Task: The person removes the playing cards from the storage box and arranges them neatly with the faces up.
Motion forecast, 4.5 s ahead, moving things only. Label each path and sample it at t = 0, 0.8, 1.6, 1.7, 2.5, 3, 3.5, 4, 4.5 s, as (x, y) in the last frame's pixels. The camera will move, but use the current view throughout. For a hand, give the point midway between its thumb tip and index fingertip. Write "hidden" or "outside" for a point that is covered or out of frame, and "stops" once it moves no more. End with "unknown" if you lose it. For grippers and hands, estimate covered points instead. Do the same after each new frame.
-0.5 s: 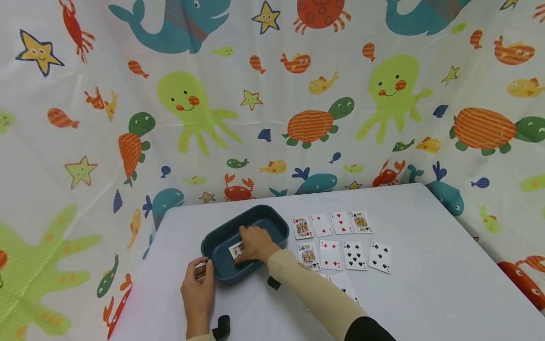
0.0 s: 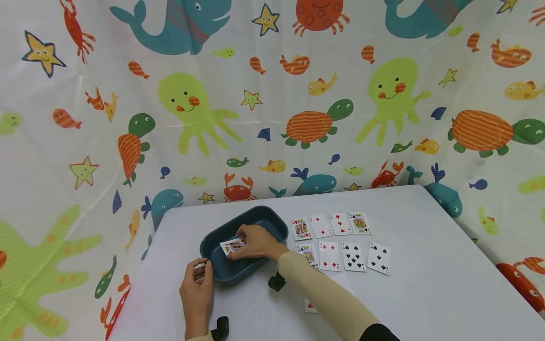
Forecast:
red face playing card: (233, 246) (244, 240) (274, 243) (278, 244) (329, 262) (355, 281) (376, 299) stops
right hand: (228, 247) (237, 241) (267, 245) (272, 247) (321, 267) (348, 286) (366, 303) stops

